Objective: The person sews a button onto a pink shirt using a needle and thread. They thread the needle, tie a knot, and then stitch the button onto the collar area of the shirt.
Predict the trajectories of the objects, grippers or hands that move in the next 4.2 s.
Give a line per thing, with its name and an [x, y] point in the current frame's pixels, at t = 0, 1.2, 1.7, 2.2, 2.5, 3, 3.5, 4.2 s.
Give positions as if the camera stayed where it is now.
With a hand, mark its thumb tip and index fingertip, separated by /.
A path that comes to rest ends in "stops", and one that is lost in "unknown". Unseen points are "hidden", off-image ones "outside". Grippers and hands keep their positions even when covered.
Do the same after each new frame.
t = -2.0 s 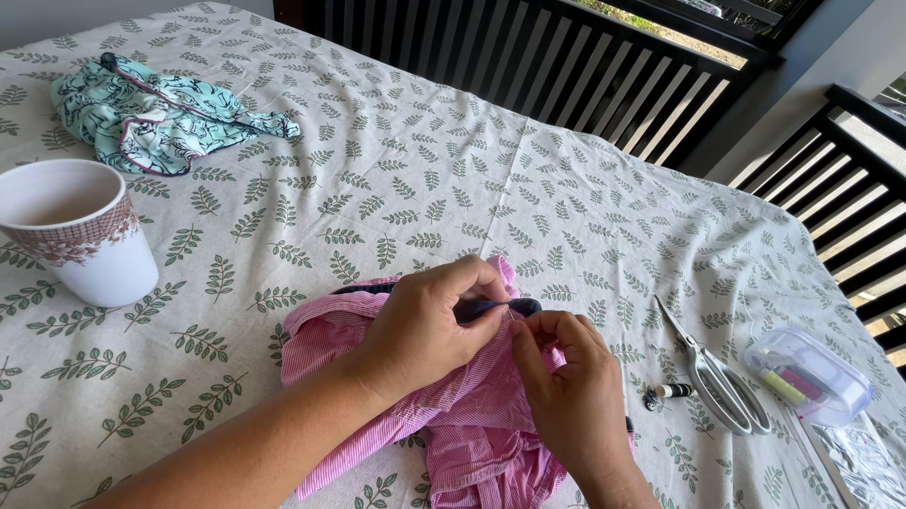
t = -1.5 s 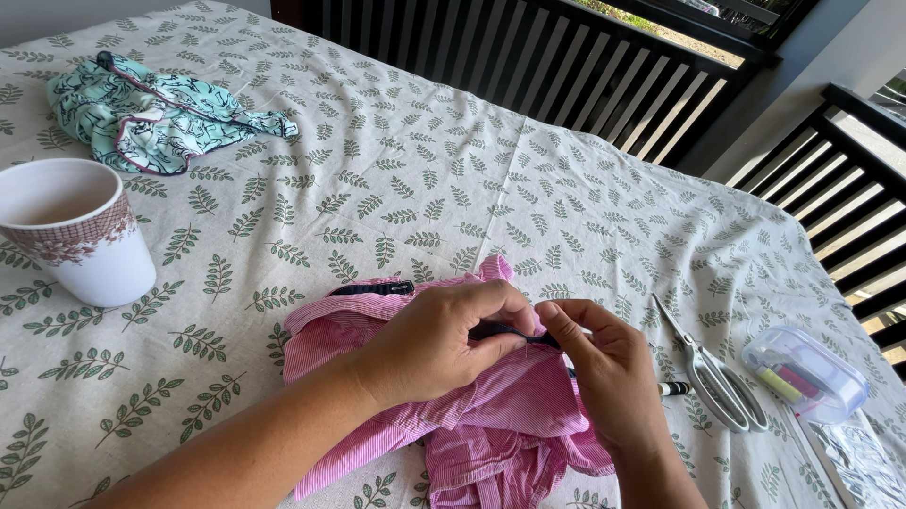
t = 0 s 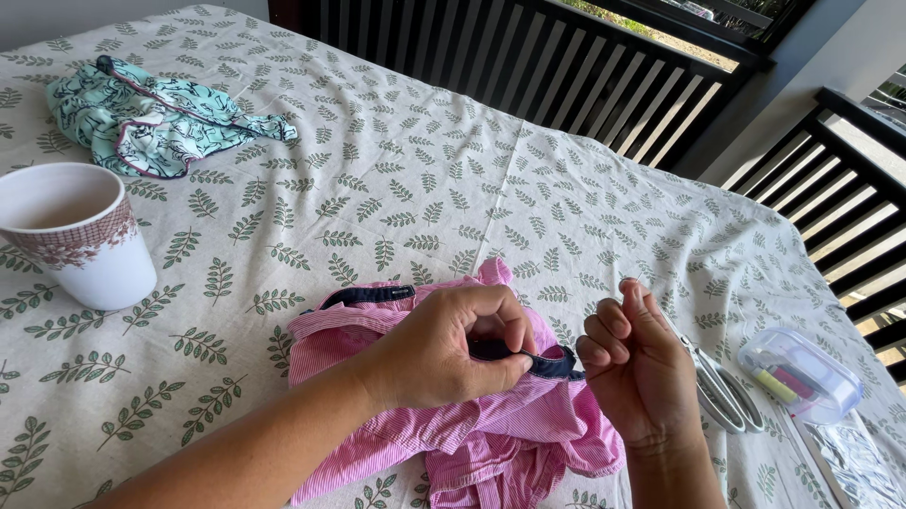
pink striped shirt: [460, 410] [455, 408] [465, 416] [457, 394] stops
sewing needle with thread: [620, 294] hidden hidden hidden [520, 362] [549, 325] [575, 293] [533, 307]
left hand: [526, 372]/[507, 356] [521, 372]/[534, 349] [527, 337]/[525, 327] [527, 304]/[522, 312] [509, 296]/[510, 315] [510, 312]/[488, 301] [500, 298]/[492, 287] [510, 316]/[515, 291]
right hand: [638, 288]/[628, 286] [554, 358]/[539, 331] [559, 316]/[563, 301] [526, 341]/[535, 318] [502, 344]/[506, 318] [637, 312]/[604, 283] [575, 313]/[568, 300] [555, 319]/[546, 305]

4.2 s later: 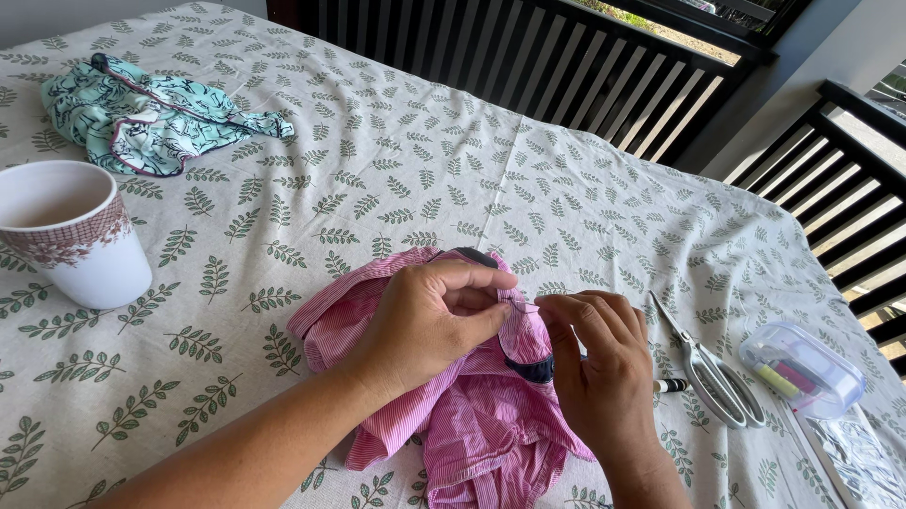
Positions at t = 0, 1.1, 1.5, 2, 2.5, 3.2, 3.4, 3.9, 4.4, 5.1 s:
sewing needle with thread: [529, 303] [522, 303] [523, 309] [499, 312] [499, 331] [516, 340] [517, 332] [506, 336] [506, 339] [542, 314]
left hand: [506, 312]/[511, 287] [508, 330]/[517, 299] [508, 328]/[518, 300] [508, 334]/[521, 300] [512, 338]/[527, 305] [509, 316]/[513, 276] [506, 316]/[509, 279] [502, 314]/[507, 274] [503, 314]/[510, 278] [512, 322]/[518, 287]
right hand: [551, 315]/[542, 300] [555, 315]/[540, 301] [551, 318]/[544, 300] [554, 313]/[550, 293] [515, 344]/[509, 322] [532, 337]/[567, 295] [534, 330]/[564, 296] [521, 329]/[551, 299] [519, 333]/[546, 297] [554, 318]/[569, 271]

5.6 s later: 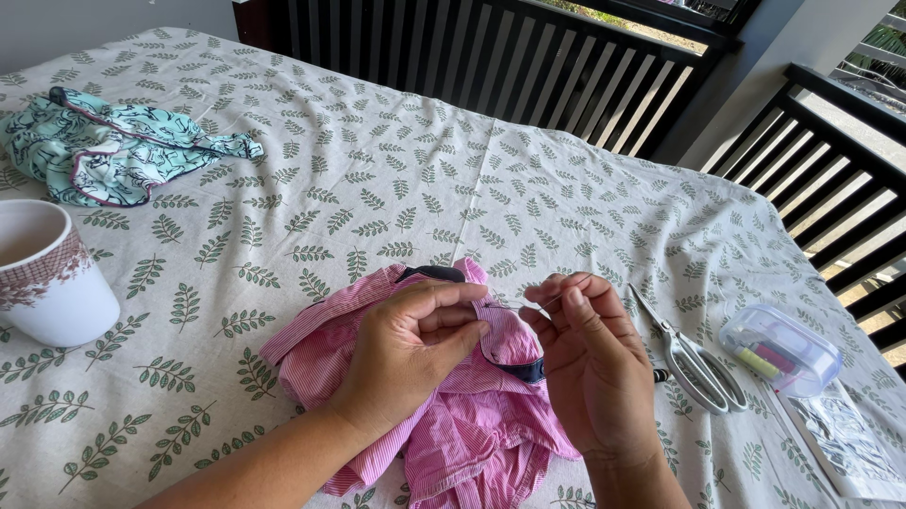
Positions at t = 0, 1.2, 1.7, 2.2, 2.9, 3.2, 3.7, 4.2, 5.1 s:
sewing needle with thread: [552, 298] [506, 306] [502, 308] [500, 307] [505, 308] [493, 313] [462, 369] [499, 348] [567, 309]
left hand: [481, 331]/[485, 296] [482, 323]/[489, 296] [483, 329]/[493, 301] [485, 334]/[495, 306] [489, 341]/[497, 307] [492, 339]/[500, 303] [481, 330]/[491, 302] [472, 314]/[478, 292] [479, 322]/[485, 302]
right hand: [583, 297]/[570, 294] [536, 314]/[524, 302] [532, 317]/[518, 303] [532, 324]/[513, 306] [530, 318]/[519, 306] [505, 330]/[510, 305] [461, 371]/[468, 367] [510, 332]/[528, 287] [602, 294]/[591, 296]

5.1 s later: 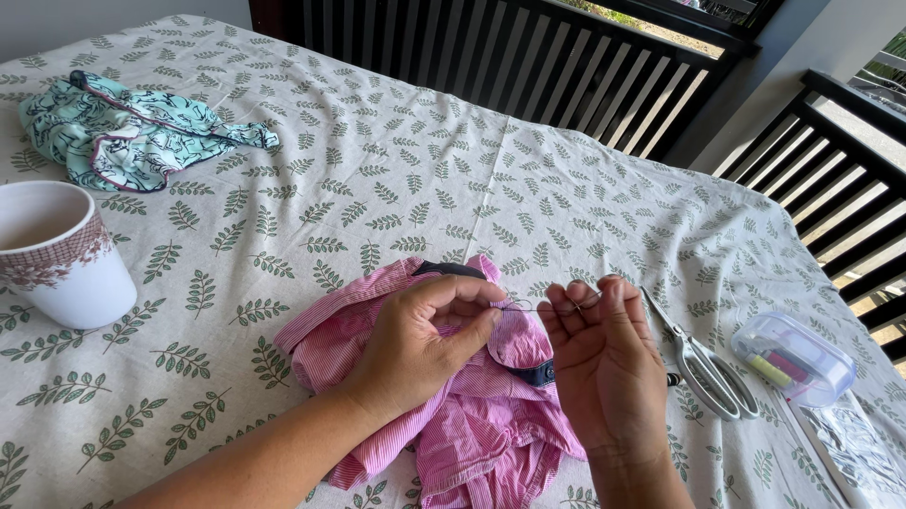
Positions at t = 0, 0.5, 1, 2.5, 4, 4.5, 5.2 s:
pink striped shirt: [444, 393] [454, 394] [448, 408] [455, 401] [442, 413] [440, 412] [457, 398]
scissors: [697, 358] [697, 358] [697, 358] [689, 348] [607, 381] [594, 376] [676, 343]
sewing needle with thread: [582, 310] hidden hidden hidden hidden hidden [501, 311]
left hand: [494, 319]/[500, 300] [493, 322]/[499, 306] [509, 356]/[514, 332] [504, 362]/[521, 350] [503, 346]/[515, 340] [501, 340]/[513, 334] [494, 312]/[503, 305]
right hand: [617, 295]/[607, 297] [509, 346]/[520, 333] [518, 334]/[521, 355] [699, 367]/[711, 346] [618, 401]/[620, 376] [602, 391]/[600, 367] [681, 358]/[700, 343]

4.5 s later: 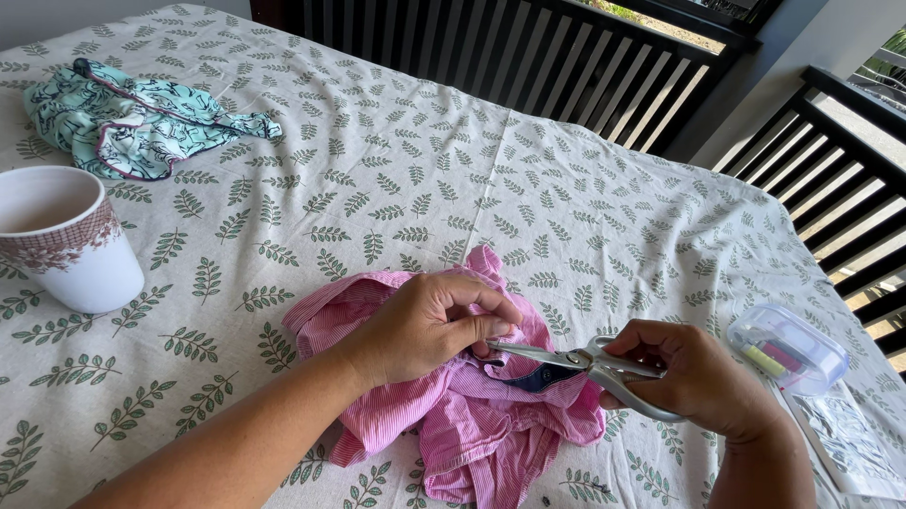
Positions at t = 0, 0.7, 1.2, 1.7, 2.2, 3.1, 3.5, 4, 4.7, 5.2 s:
pink striped shirt: [447, 389] [477, 379] stops
scissors: [595, 362] [674, 334] [702, 334] stops
sewing needle with thread: hidden [503, 300] [512, 311] [547, 292] [583, 322] [535, 318] [546, 312] [579, 299] [507, 305] [517, 326]
left hand: [503, 328]/[515, 323] [497, 301]/[506, 294] [503, 314]/[512, 309] [476, 273]/[483, 265] [494, 382]/[500, 349] [522, 343]/[522, 335] [505, 352]/[499, 349] unknown
right hand: [601, 380]/[600, 357] [679, 350]/[698, 336] [521, 317]/[511, 293] [574, 306]/[557, 312] [624, 299]/[615, 303] [549, 321]/[552, 322] [575, 300]/[570, 302] [609, 288]/[601, 291] [526, 322]/[516, 314] [599, 309]/[611, 294]

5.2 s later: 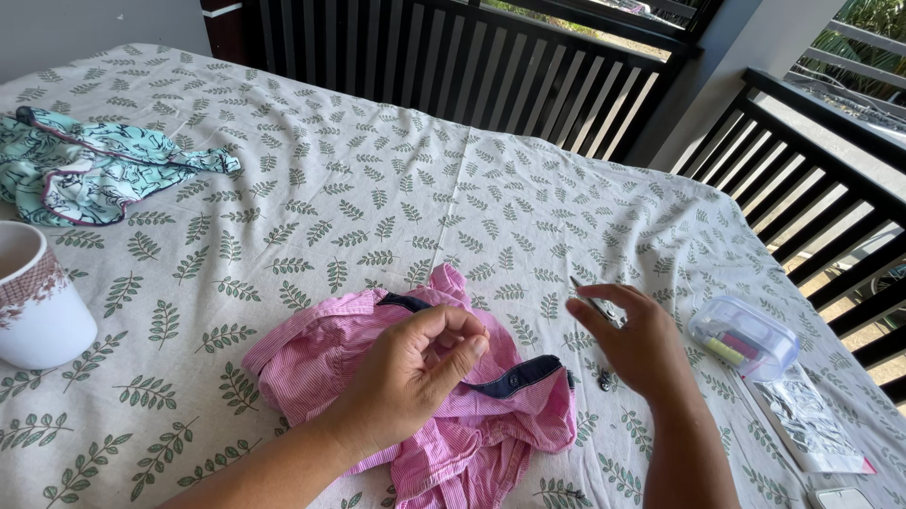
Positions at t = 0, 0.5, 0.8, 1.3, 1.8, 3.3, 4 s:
scissors: [612, 314] [646, 329] [648, 329] [650, 334] [655, 342] stops
black thread spool: [630, 371] [630, 371] [630, 371] [593, 314] [500, 333] [637, 361] [632, 368]
sewing needle with thread: [481, 344] [483, 352] [485, 352] [472, 327] [484, 343] [430, 280] [458, 314]
left hand: [481, 347]/[485, 341] [482, 356]/[483, 348] [482, 359]/[484, 348] [468, 333]/[469, 312] [478, 349]/[482, 334] [427, 285]/[430, 283] [452, 323]/[451, 318]
right hand: [567, 319]/[578, 303] [635, 341]/[642, 313] [648, 346]/[645, 333] [603, 333]/[589, 317] [508, 351]/[497, 288] [630, 358]/[643, 338] [476, 315]/[469, 318]

